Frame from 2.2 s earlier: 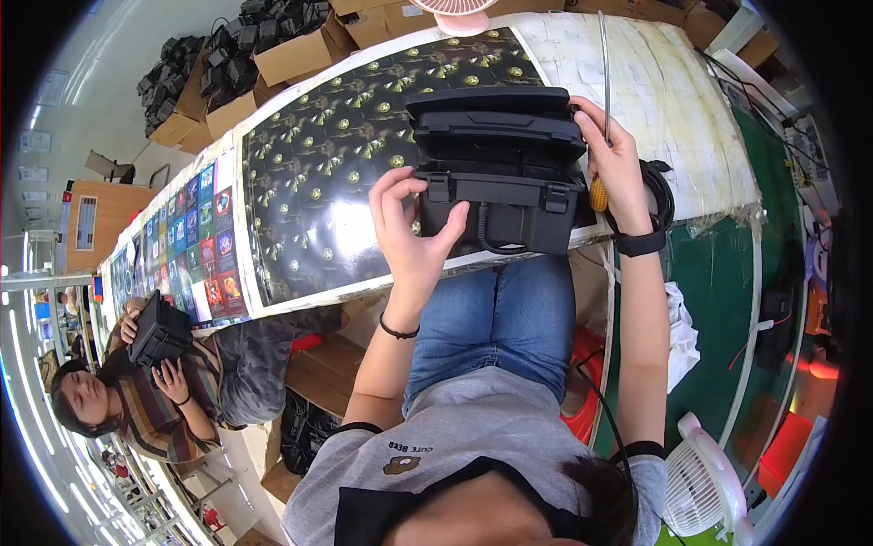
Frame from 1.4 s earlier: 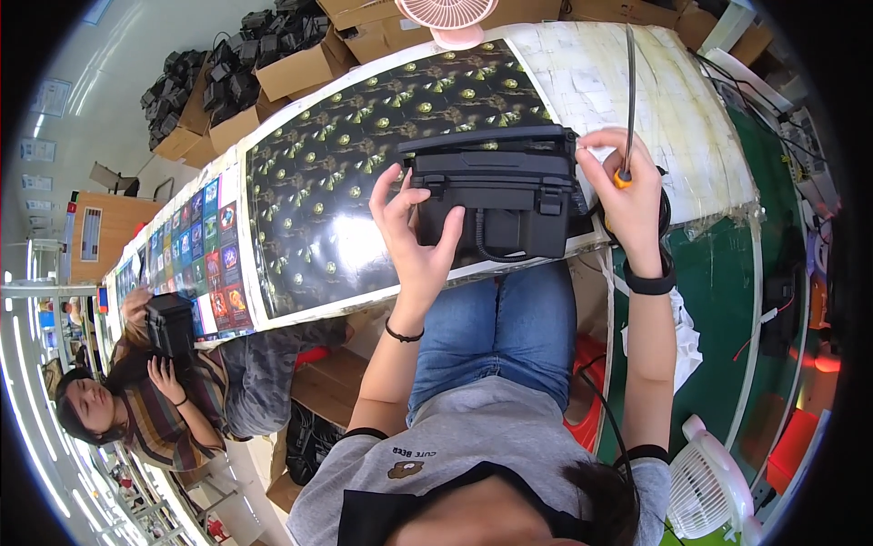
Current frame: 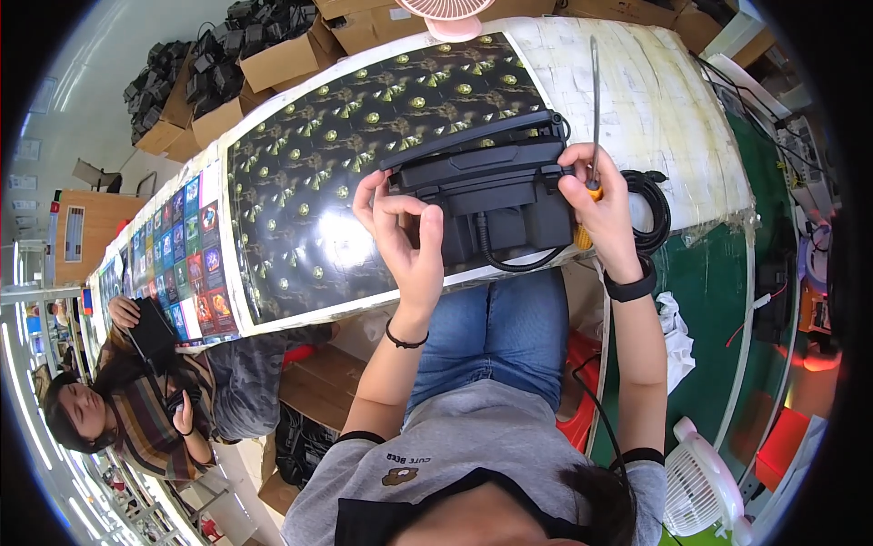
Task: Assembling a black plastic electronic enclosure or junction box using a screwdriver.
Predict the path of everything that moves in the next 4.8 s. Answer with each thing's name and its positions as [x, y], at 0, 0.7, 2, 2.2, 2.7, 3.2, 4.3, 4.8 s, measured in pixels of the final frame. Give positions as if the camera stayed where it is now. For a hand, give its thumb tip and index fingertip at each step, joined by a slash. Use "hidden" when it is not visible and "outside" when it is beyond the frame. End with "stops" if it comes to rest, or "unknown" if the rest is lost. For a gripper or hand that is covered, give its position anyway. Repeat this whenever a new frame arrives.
black plastic enclosure with hinged panel: [484, 195] [485, 199] [488, 195] [488, 199] [493, 185] [477, 161] [351, 185] [339, 217]
yellow-handled screwdriver: [595, 171] [622, 171] [635, 171] [613, 169] [602, 155] [783, 204] [743, 248] [491, 241]
black plastic enclosure with red wire: [771, 300] [771, 300] [771, 300] [771, 300] [771, 300] [771, 300] [712, 294] [709, 284]
left hand: [437, 205]/[421, 206] [440, 216]/[392, 172] [441, 209]/[405, 159] [436, 216]/[400, 165] [436, 201]/[399, 157] [412, 174]/[380, 137] [370, 209]/[322, 167] [397, 252]/[362, 190]
right hand: [552, 178]/[564, 164] [555, 202]/[561, 180] [582, 181]/[586, 151] [571, 187]/[571, 150] [567, 175]/[564, 141] [770, 217]/[779, 203] [723, 257]/[739, 219] [489, 287]/[495, 220]

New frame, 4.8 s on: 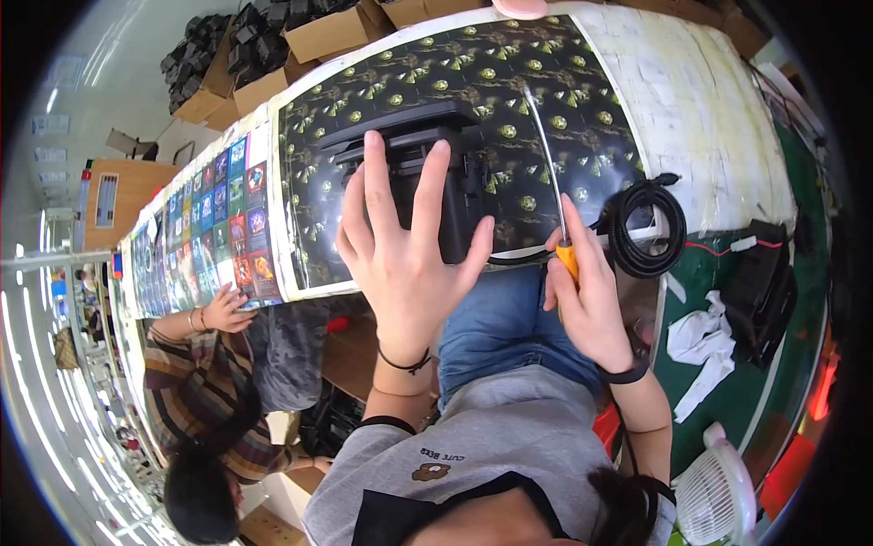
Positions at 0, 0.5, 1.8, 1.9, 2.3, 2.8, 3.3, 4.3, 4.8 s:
black plastic enclosure with hinged panel: [413, 177] [414, 173] [418, 169] [421, 165] [417, 170] [413, 172] [414, 166] [422, 163] [371, 200]
yellow-handled screwdriver: [561, 218] [518, 230] [520, 234] [517, 235] [521, 236] [521, 235] [526, 228] [514, 229] [586, 214]
left hand: [470, 220]/[444, 149] [496, 217]/[408, 161] [473, 211]/[411, 156] [472, 212]/[413, 158] [469, 212]/[411, 160] [466, 214]/[411, 162] [472, 209]/[411, 156] [523, 225]/[418, 155] [335, 253]/[285, 217]
right hand: [556, 265]/[566, 197] [533, 286]/[537, 242] [538, 295]/[530, 242] [540, 300]/[527, 246] [538, 295]/[534, 247] [534, 292]/[529, 244] [528, 293]/[532, 243] [536, 293]/[524, 239] [557, 260]/[566, 221]

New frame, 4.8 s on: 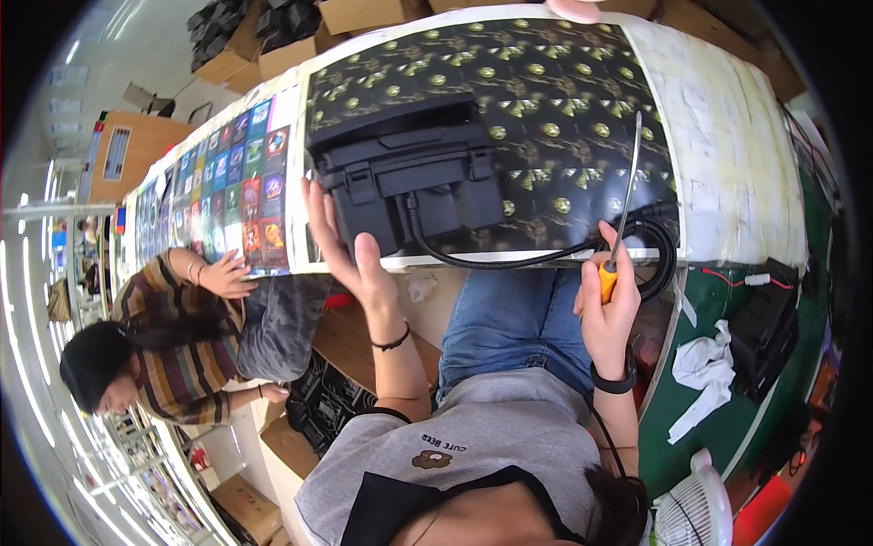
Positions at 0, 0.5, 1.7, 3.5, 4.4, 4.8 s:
black plastic enclosure with hinged panel: [409, 177] [462, 194] [487, 188] [501, 207] [502, 207] [494, 210]
yellow-handled screwdriver: [621, 225] [619, 214] [608, 232] [553, 260] [554, 262] [559, 264]
coiled black cable: [641, 257] [642, 254] [623, 188] stops
left hand: [366, 228]/[313, 184] [391, 255]/[365, 193] [571, 292]/[519, 191] [564, 280]/[551, 227] [563, 278]/[551, 223] [556, 284]/[542, 229]
right hand: [586, 266]/[599, 228] [582, 255]/[598, 221] [603, 304]/[616, 255] [562, 322]/[570, 276] [561, 321]/[568, 280] [559, 321]/[575, 279]

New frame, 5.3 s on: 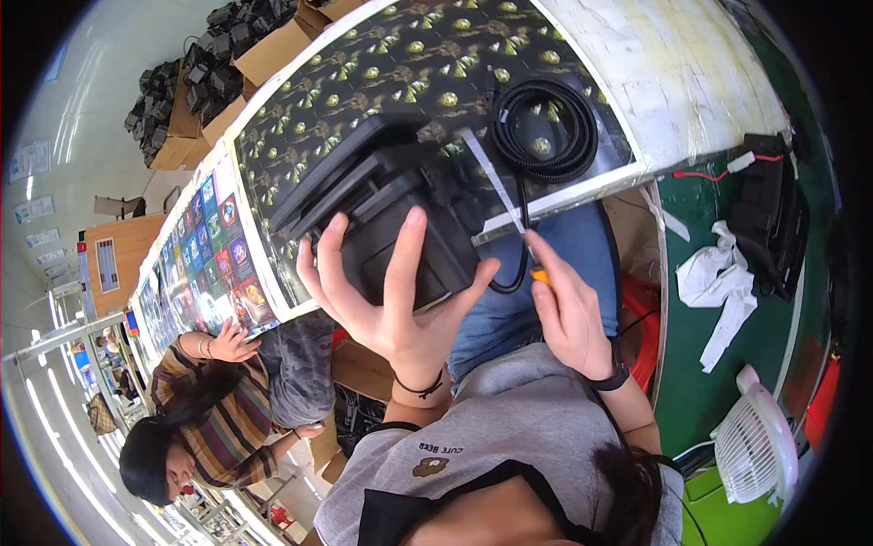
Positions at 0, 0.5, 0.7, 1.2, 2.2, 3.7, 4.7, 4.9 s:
black plastic enclosure with hinged panel: [382, 214] [366, 210] [415, 190] [413, 192] [413, 197] [345, 142] stops
yellow-handled screwdriver: [517, 221] [554, 150] [552, 126] [543, 130] [523, 81] [458, 199] [433, 206] [433, 215]
left hand: [483, 254]/[415, 214] [347, 296]/[284, 253] [381, 272]/[321, 222] [380, 269]/[332, 207] [383, 266]/[341, 204] [322, 156]/[268, 143] [344, 184]/[290, 167] [347, 184]/[294, 170]
right hand: [541, 282]/[541, 232] [525, 213]/[534, 183] [501, 199]/[525, 160] [500, 209]/[525, 170] [478, 164]/[506, 120] [508, 230]/[491, 202] [487, 244]/[460, 214] [482, 249]/[461, 214]

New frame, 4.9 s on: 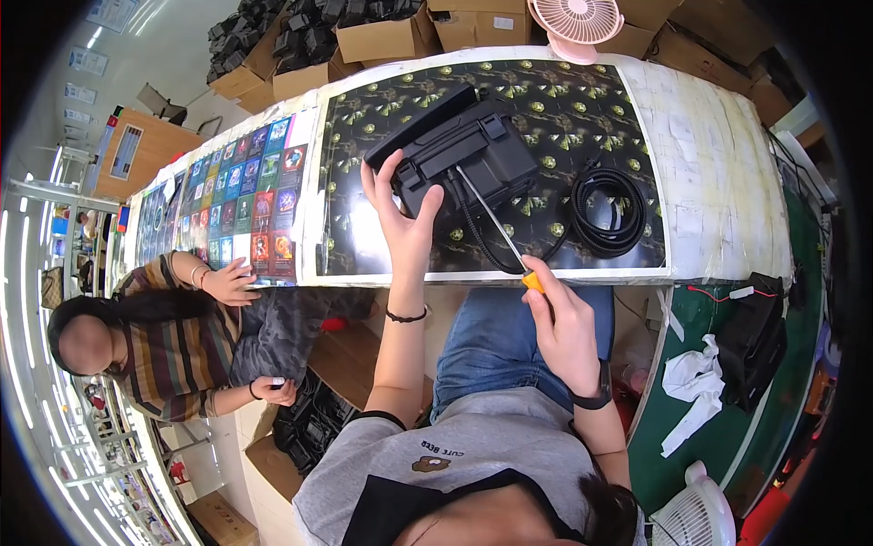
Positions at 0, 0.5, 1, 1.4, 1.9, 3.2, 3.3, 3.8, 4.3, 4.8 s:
black plastic enclosure with hinged panel: [457, 154] [456, 160] [455, 164] [451, 166] [438, 175] [449, 227] [453, 225] [442, 241] [495, 236] [466, 235]
yellow-handled screwdriver: [510, 246] [512, 268] [496, 272] [492, 268] [494, 307] [578, 141] [579, 141] [563, 155] [614, 149] [576, 142]
left hand: [443, 189]/[401, 153] [441, 204]/[389, 170] [442, 210]/[390, 179] [441, 210]/[389, 182] [426, 217]/[343, 186] [422, 250]/[355, 174] [437, 263]/[347, 198] [403, 262]/[347, 187] [448, 264]/[373, 196] [423, 276]/[325, 232]
right hand: [537, 289]/[534, 254] [537, 304]/[521, 276] [516, 322]/[517, 286] [513, 316]/[510, 282] [527, 335]/[496, 316] [526, 191]/[558, 155] [528, 186]/[559, 152] [519, 212]/[542, 170] [562, 197]/[591, 162] [534, 194]/[559, 157]

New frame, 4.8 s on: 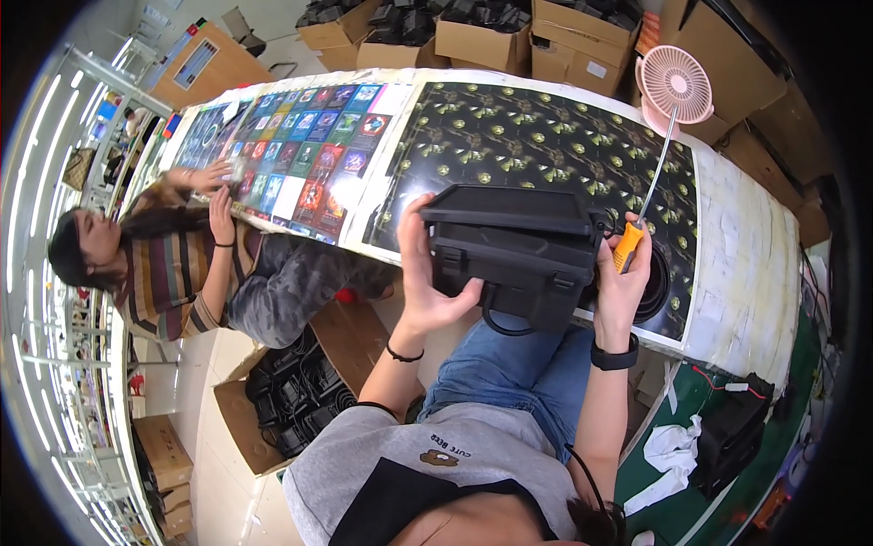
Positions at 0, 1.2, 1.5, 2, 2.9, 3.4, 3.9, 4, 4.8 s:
black plastic enclosure with hinged panel: [511, 254] [306, 145] stops
yellow-handled screwdriver: [645, 205] [750, 438] [769, 454] [733, 404] hidden hidden [763, 321] [714, 305] [725, 396]
coiled black cable: [651, 280] [459, 223] [454, 212] [442, 155] [434, 155] stops
black plastic enclosure with red wire: [733, 434] [733, 434] [733, 434] [733, 434] [792, 433] hidden [682, 260] [652, 277] [651, 275]
left hand: [476, 276]/[409, 202] [436, 235]/[432, 187] [455, 239]/[468, 210] [457, 203]/[466, 176] [516, 259]/[532, 246] [519, 257]/[535, 243] [555, 266]/[556, 224] [565, 272]/[563, 230] [627, 339]/[643, 298]
right hand: [596, 238]/[626, 213] [745, 427]/[754, 409] [755, 449]/[760, 447] [719, 417]/[732, 431] unknown

